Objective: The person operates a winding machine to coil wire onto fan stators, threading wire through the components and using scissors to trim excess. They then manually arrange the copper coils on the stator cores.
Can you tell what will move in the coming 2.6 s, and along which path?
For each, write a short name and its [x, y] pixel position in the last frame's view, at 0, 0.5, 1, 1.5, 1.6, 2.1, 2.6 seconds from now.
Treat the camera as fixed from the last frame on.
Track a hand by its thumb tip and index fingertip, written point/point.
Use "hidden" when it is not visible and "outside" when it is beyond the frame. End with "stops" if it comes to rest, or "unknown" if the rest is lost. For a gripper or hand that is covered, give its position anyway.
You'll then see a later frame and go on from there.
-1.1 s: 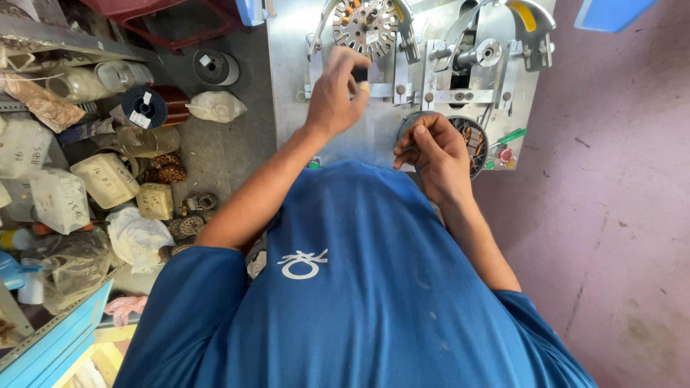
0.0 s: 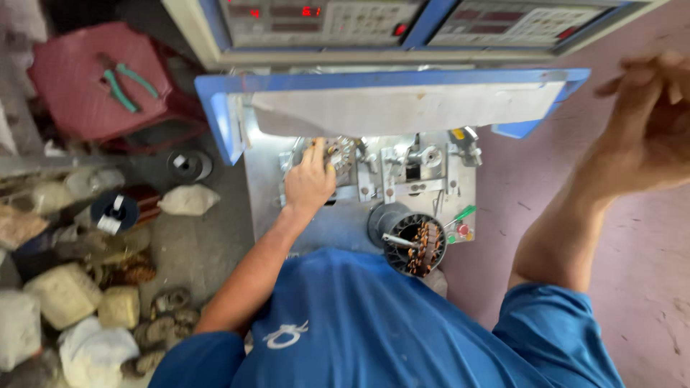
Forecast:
copper-wound fan stator with metal shaft: [425, 247] [425, 247] [425, 247] [409, 250] [406, 248] [419, 247] [402, 246]
left hand: [330, 163]/[318, 135] [330, 170]/[311, 154] [338, 196]/[339, 184] [394, 249]/[400, 237] [392, 246]/[397, 240] [399, 254]/[406, 247] [376, 240]/[380, 236]

